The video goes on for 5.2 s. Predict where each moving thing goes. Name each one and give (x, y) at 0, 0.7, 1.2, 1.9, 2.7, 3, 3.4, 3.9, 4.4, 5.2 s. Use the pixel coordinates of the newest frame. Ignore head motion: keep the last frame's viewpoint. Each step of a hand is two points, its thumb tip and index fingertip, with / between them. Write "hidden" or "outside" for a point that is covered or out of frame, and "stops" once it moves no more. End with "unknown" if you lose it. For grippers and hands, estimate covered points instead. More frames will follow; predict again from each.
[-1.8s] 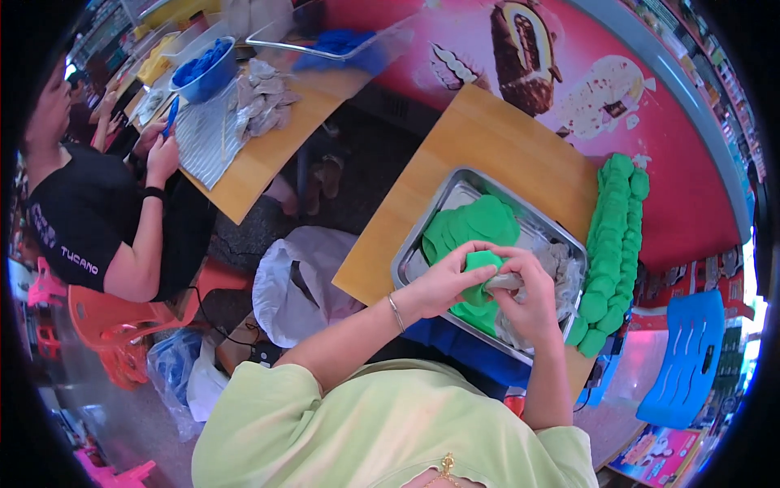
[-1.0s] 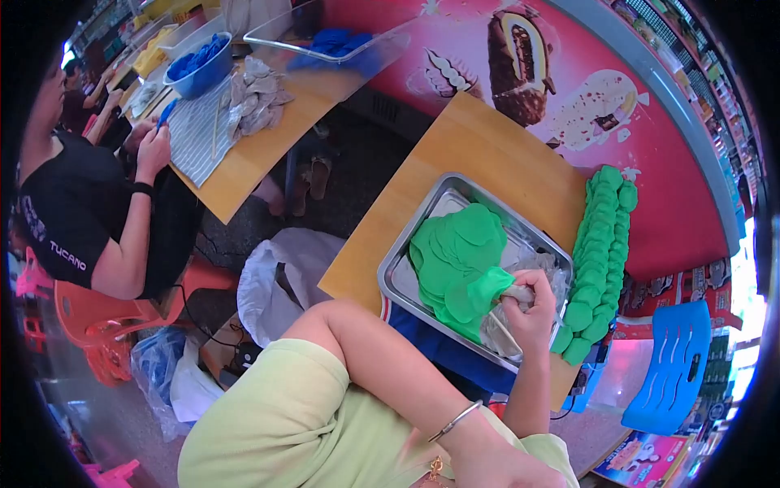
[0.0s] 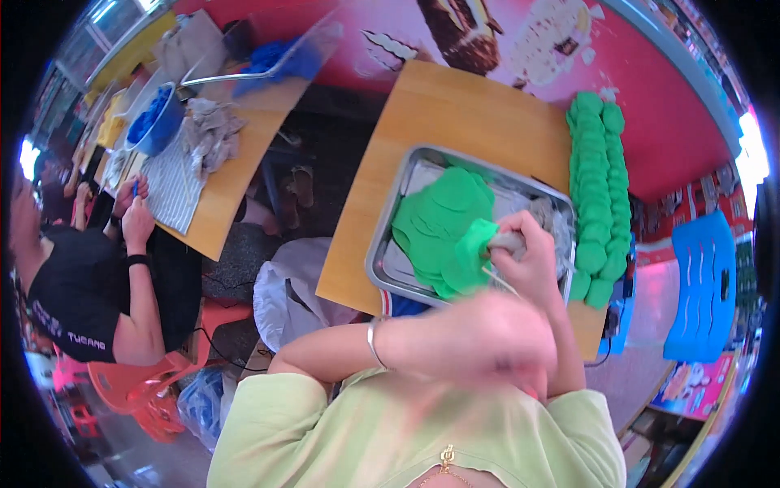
green fabric pouch: (473, 248) (460, 261) (459, 257) (443, 260) (446, 263) (441, 262) (444, 252) (442, 253) (449, 262) (454, 251)
small grey filling bag: (507, 243) (489, 257) (482, 254) (457, 249) (454, 256) (453, 249) (461, 243) (466, 255) (467, 251) (470, 245)
left hand: (523, 377)/(521, 366) (467, 265)/(466, 241) (464, 257)/(460, 244) (449, 250)/(443, 247) (446, 243)/(445, 244) (443, 246)/(441, 238) (449, 251)/(445, 231) (442, 235)/(451, 227) (454, 235)/(467, 234) (448, 250)/(447, 243)
right hand: (501, 246)/(510, 232) (486, 263)/(485, 245) (487, 256)/(488, 243) (462, 256)/(466, 245) (464, 257)/(460, 247) (465, 257)/(461, 245) (467, 253)/(461, 243) (466, 271)/(470, 240) (472, 262)/(474, 247) (471, 250)/(477, 236)

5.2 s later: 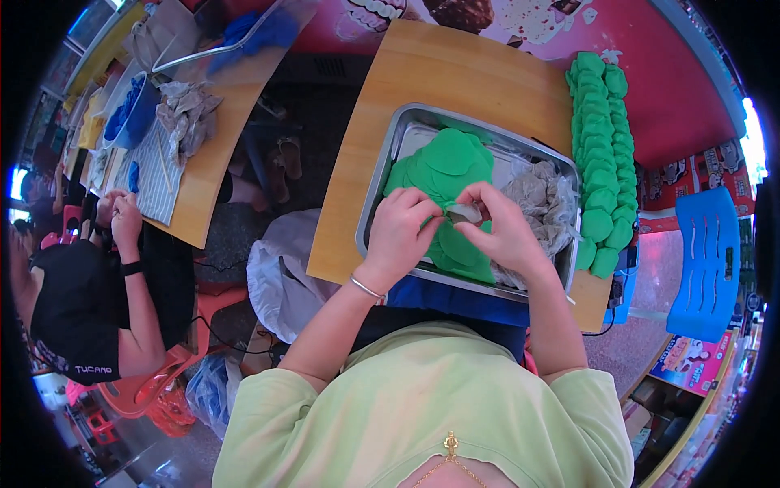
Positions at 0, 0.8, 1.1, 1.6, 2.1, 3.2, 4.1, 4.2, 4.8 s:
green fabric pouch: (447, 220) (452, 217) (451, 214) (450, 213) (449, 215) (449, 231) (451, 242) (449, 246) (443, 251)
left hand: (441, 219)/(439, 212) (448, 220)/(449, 215) (440, 216)/(441, 209) (442, 217)/(440, 208) (449, 225)/(448, 207) (462, 245)/(458, 207) (455, 252)/(463, 235) (454, 254)/(461, 242) (446, 258)/(463, 240)
right hand: (467, 218)/(472, 203) (470, 214)/(472, 201) (471, 218)/(477, 207) (464, 210)/(473, 197) (465, 209)/(470, 197) (468, 213)/(473, 209) (468, 265)/(479, 243) (469, 267)/(480, 245) (462, 275)/(473, 255)

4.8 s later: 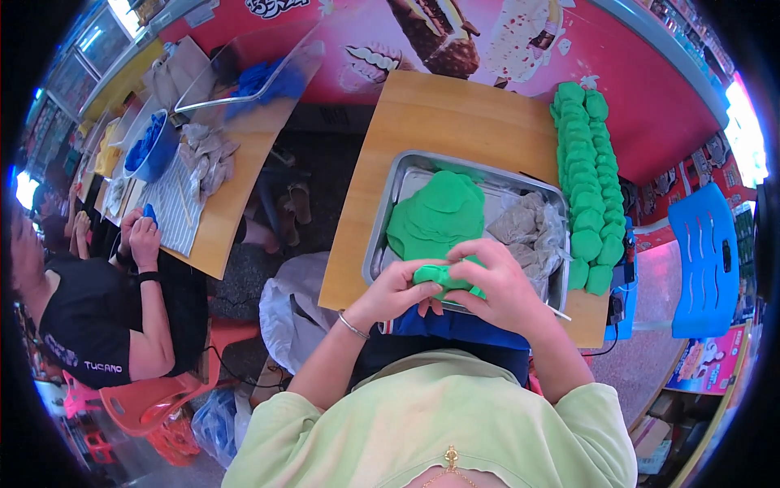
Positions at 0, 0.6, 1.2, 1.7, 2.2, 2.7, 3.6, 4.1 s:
green fabric pouch: (439, 277) (440, 278) (429, 264) (422, 247) (429, 258) (431, 261) (417, 259) (415, 256)
thin wooden stick: (555, 311) (555, 311) (507, 281) (518, 279) (496, 279) (486, 286) (508, 263) (510, 258)
left hand: (442, 283)/(456, 267) (430, 276)/(451, 252) (426, 257)/(440, 240) (398, 229)/(423, 221) (416, 241)/(431, 227) (427, 255)/(434, 236) (424, 238)/(429, 234) (411, 230)/(421, 227)
right hand: (456, 296)/(464, 278) (447, 296)/(453, 283) (506, 282)/(508, 265) (528, 285)/(527, 277) (512, 283)/(510, 272) (492, 288)/(492, 278) (507, 270)/(515, 265) (526, 258)/(522, 256)

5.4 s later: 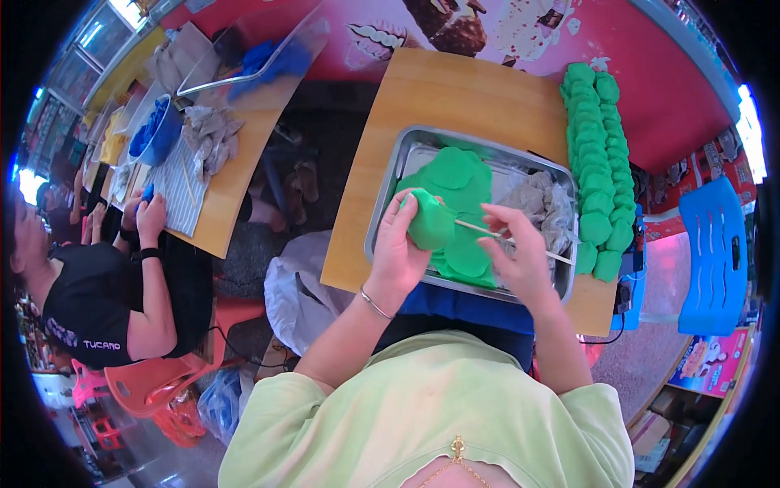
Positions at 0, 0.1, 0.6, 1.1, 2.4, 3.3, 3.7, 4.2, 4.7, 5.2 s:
green fabric pouch: (429, 221) (440, 225) (436, 226) (442, 229) (493, 206) (622, 108) (614, 78) (592, 72) stops
left hand: (413, 196)/(423, 191) (423, 200)/(432, 192) (425, 208)/(431, 200) (437, 214)/(440, 206) (501, 202)/(499, 202) (454, 183)/(465, 192) (443, 187)/(449, 192) (445, 188)/(449, 191) (446, 198)/(443, 187) (453, 187)/(456, 166)
right hand: (489, 237)/(491, 216) (469, 240)/(474, 217) (454, 243)/(460, 226) (455, 241)/(463, 225) (514, 204)/(517, 193) (637, 116)/(635, 117) (624, 77)/(622, 78) (601, 69)/(602, 66) (612, 74)/(613, 69) (537, 249)/(535, 233)

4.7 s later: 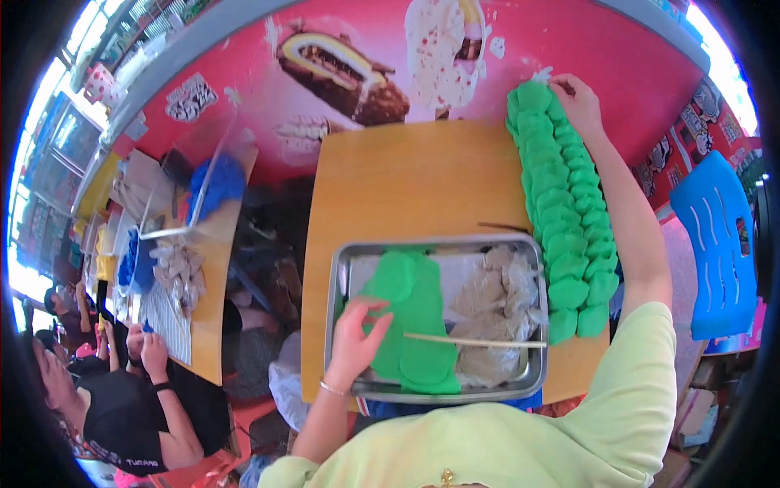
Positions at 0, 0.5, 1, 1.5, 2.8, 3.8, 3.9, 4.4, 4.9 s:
green fabric pouch: hidden (399, 275) (408, 321) (396, 371) (408, 363) (400, 354) (406, 351) (408, 366) (419, 351)
left hand: (391, 315)/(387, 303) (399, 296)/(396, 275) (389, 324)/(388, 325) (390, 368)/(387, 361) (428, 383)/(405, 371) (405, 368)/(399, 368) (406, 363)/(401, 359) (407, 364)/(404, 354) (420, 364)/(418, 358)
right hand: (555, 87)/(554, 79) (500, 339)/(494, 325) (445, 349)/(442, 322) (417, 369)/(413, 357) (418, 370)/(424, 353) (413, 366)/(418, 351) (414, 366)/(417, 352) (415, 382)/(408, 359) (438, 351)/(427, 334)

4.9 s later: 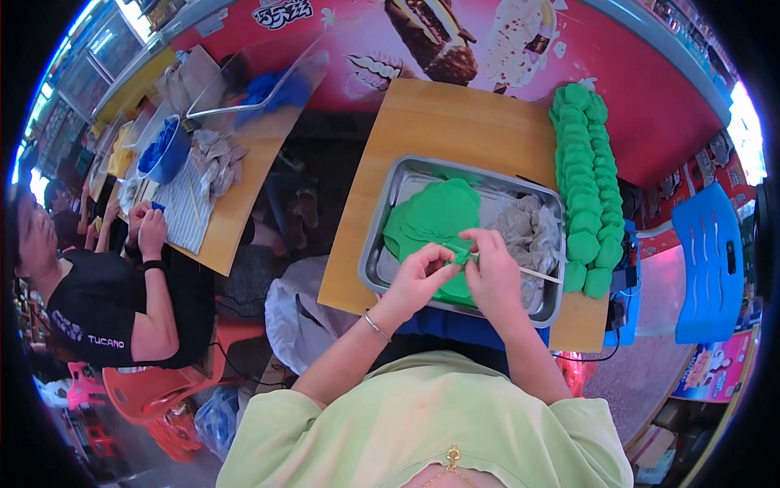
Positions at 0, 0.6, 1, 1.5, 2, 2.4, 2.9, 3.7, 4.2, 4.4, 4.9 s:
green fabric pouch: (461, 254) (451, 244) (463, 244) (448, 233) (446, 239) (444, 238) (452, 237) (452, 256) (452, 259) (454, 261) (447, 262)
left hand: (458, 267)/(457, 261) (449, 253)/(442, 246) (466, 257)/(462, 250) (444, 238)/(442, 229) (453, 254)/(451, 247) (444, 240)/(445, 237) (457, 242)/(456, 236) (450, 260)/(446, 268) (449, 256)/(447, 256) (460, 266)/(459, 261) (446, 246)/(446, 252)
right hand: (477, 258)/(473, 236) (463, 257)/(464, 246) (473, 250)/(473, 236) (459, 248)/(458, 239) (466, 238)/(466, 230) (459, 248)/(459, 242) (470, 234)/(474, 222) (469, 248)/(471, 235) (469, 249)/(470, 241) (466, 250)/(469, 242) (476, 271)/(470, 248)

